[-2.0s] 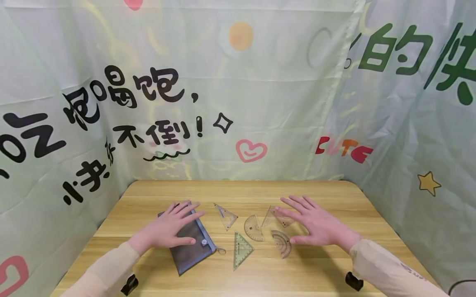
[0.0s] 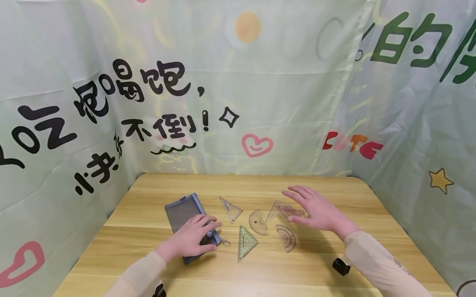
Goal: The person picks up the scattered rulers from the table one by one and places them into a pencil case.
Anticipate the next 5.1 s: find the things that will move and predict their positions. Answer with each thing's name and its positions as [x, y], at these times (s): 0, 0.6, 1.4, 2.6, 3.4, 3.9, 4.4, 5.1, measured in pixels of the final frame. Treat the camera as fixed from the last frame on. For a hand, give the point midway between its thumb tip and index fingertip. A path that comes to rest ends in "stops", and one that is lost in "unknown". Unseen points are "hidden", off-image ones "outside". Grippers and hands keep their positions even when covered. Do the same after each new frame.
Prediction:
blue mesh zip pencil case: [190, 225] [190, 225] [189, 226] [185, 230] [181, 233] [178, 237] stops
left hand: [223, 236] [225, 237] [224, 242] [214, 254] [208, 262] [202, 266] [200, 265] [196, 255]
right hand: [290, 206] [291, 205] [291, 208] [289, 205] [291, 202] [291, 202] [289, 201] [284, 198]

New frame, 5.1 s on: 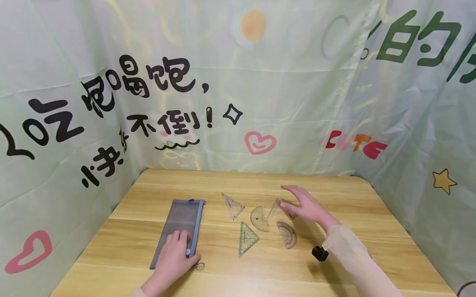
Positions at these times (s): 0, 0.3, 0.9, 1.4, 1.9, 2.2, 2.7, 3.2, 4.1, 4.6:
blue mesh zip pencil case: [179, 229] [179, 230] [178, 231] [180, 229] [189, 229] [191, 228] [191, 227] stops
left hand: [198, 250] [194, 253] [188, 258] [187, 252] [189, 250] [187, 249] [187, 247] [187, 246] [188, 243] [187, 238]
right hand: [286, 196] [284, 196] [284, 196] [285, 197] [286, 198] [287, 198] [289, 200] [291, 204] [294, 212] [295, 211]

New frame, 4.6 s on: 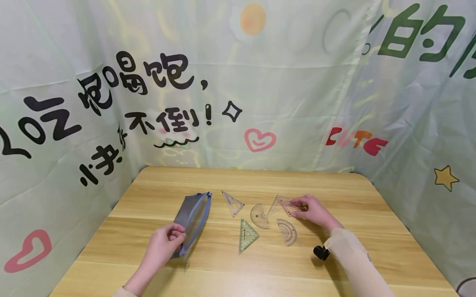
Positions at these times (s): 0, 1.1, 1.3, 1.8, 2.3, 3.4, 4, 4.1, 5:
pink transparent triangle ruler: [289, 206] [289, 205] [289, 204] [287, 202] [283, 197] [261, 193] [250, 193] [247, 192] [228, 199]
left hand: [187, 236] [183, 225] [184, 225] [185, 226] [185, 226] [187, 226] stops
right hand: [295, 209] [296, 209] [296, 210] [296, 206] [291, 199] [271, 193] [259, 193] [257, 193] [237, 198]

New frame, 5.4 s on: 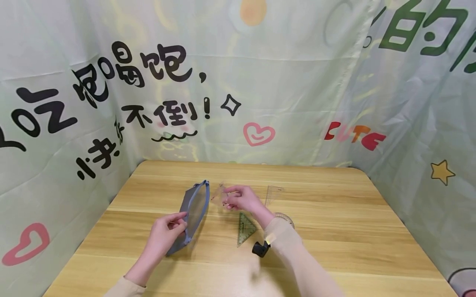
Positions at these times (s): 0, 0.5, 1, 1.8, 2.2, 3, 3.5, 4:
pink transparent triangle ruler: [219, 196] [209, 201] [204, 203] [200, 210] [197, 212] hidden hidden hidden
right hand: [228, 196] [219, 200] [213, 202] [216, 200] [220, 199] [229, 201] [237, 202] [246, 205]

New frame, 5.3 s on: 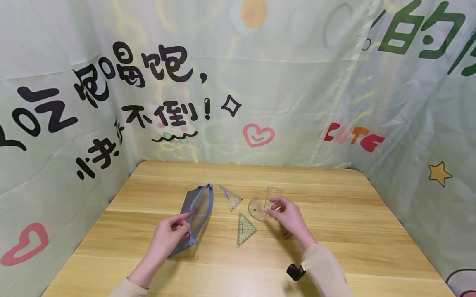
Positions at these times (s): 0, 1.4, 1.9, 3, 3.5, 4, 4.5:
right hand: [273, 206] [285, 219] [286, 222] [287, 224] stops

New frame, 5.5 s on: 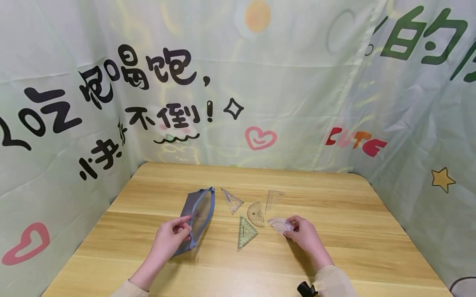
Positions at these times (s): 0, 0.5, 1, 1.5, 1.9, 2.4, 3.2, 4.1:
clear protractor with dark arc markings: [280, 226] [280, 226] [280, 223] [280, 221] [278, 219] [278, 220] [274, 213] [269, 210]
right hand: [290, 229] [292, 227] [292, 225] [293, 222] [292, 219] [292, 219] [288, 211] [282, 208]

